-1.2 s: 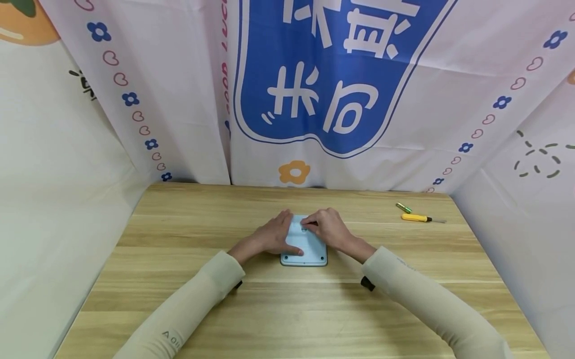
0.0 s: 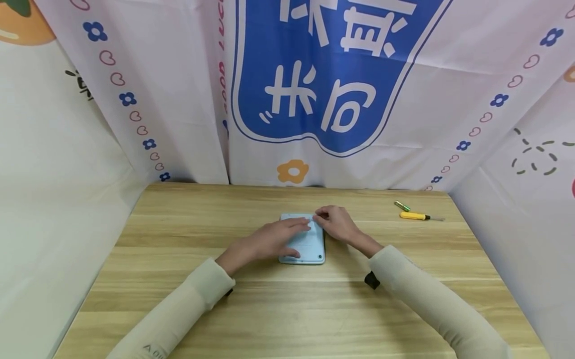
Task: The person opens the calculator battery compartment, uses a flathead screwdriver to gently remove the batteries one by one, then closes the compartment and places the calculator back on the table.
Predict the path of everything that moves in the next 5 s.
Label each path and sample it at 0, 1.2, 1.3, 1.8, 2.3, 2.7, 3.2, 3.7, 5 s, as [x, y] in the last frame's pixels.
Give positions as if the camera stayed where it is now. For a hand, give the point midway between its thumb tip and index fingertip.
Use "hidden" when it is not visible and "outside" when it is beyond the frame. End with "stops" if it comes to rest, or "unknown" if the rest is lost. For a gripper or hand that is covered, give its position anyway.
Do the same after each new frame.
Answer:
light blue calculator: [302, 238] [303, 237] [303, 237] [305, 232] [306, 225] [307, 218] [305, 214] [306, 211] [302, 203]
left hand: [297, 242] [296, 253] [296, 253] [296, 247] [295, 241] [293, 229] [290, 222] [289, 218] [281, 205]
right hand: [307, 214] [303, 218] [304, 219] [310, 210] [314, 207] [317, 203] [320, 202] [319, 198] [312, 195]

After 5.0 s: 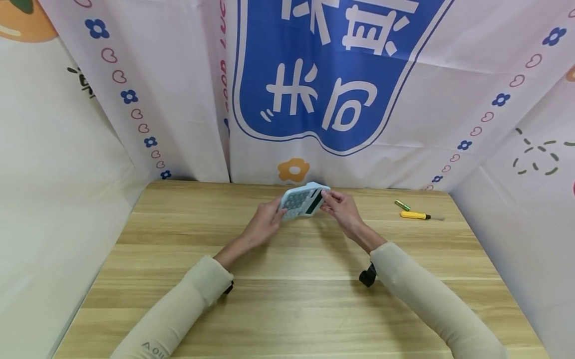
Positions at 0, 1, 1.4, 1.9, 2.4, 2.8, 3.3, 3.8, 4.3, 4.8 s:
light blue calculator: [303, 201] [304, 207] [305, 211] [307, 216] [307, 223] [305, 226] [304, 226] stops
left hand: [282, 203] [283, 211] [284, 212] [285, 219] [285, 232] [282, 239] [280, 241] [277, 242] stops
right hand: [313, 194] [311, 189] [309, 191] [302, 194] [294, 200] [288, 204] [286, 205] [280, 205] stops

